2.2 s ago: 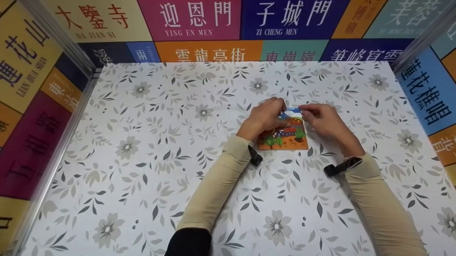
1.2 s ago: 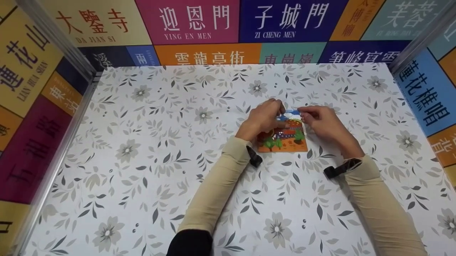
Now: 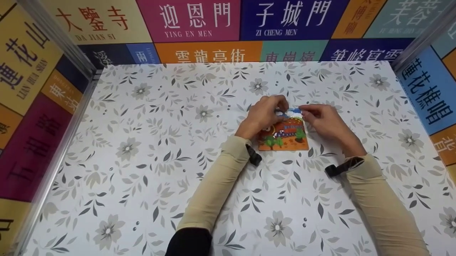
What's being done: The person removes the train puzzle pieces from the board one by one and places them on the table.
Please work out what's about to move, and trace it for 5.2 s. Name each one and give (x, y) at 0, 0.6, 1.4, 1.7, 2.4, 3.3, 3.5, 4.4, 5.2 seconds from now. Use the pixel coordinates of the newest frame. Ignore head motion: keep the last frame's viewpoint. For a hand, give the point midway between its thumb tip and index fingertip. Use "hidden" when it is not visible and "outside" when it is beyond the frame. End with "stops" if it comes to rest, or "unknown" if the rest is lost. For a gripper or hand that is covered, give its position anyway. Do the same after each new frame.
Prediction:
puzzle piece with cloud and red tab: (291, 114) (292, 114) (293, 114) (293, 115) (293, 114) (268, 105) (257, 108) (245, 116) (245, 115)
left hand: (291, 111) (292, 112) (295, 111) (295, 113) (296, 112) (270, 103) (257, 105) (247, 111) (249, 108)

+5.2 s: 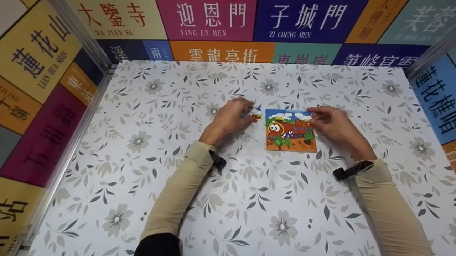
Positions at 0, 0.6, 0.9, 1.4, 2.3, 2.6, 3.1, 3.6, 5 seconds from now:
left hand: (259, 108) (284, 114) (288, 115) (289, 116) (290, 118) (291, 116) (292, 113) stops

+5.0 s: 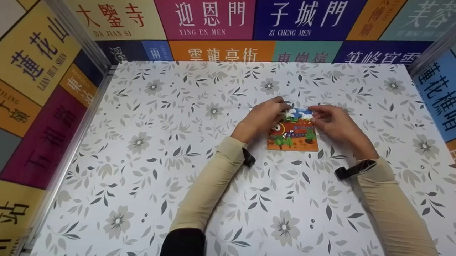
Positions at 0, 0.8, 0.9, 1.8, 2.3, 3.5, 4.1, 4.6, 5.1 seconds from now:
puzzle piece with cloud and green strip: (291, 113) (283, 105) (278, 104) (247, 106) (241, 109) (239, 113) stops
left hand: (293, 110) (280, 102) (277, 100) (249, 101) (241, 103) (239, 107) (252, 104) (278, 111) (281, 115)

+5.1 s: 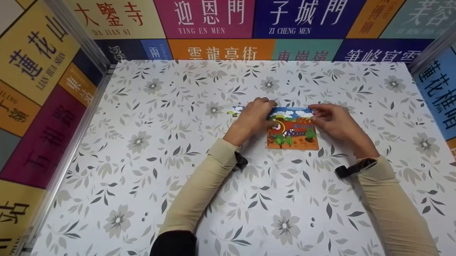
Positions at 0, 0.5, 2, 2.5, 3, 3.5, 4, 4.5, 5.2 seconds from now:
corner puzzle piece with sky: (276, 114) (276, 114) (274, 112) (260, 104) (242, 103) (226, 108) (222, 112) stops
left hand: (281, 114) (282, 112) (279, 108) (263, 100) (244, 99) (227, 103) (224, 108) (224, 108) (251, 107)

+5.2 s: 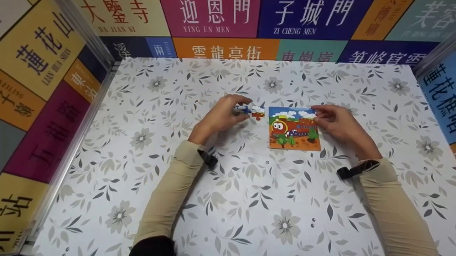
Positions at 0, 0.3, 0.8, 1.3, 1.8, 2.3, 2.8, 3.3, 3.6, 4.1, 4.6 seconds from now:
left hand: (254, 106) (273, 113) (296, 121) (310, 125) (310, 126) (310, 122) (310, 122) stops

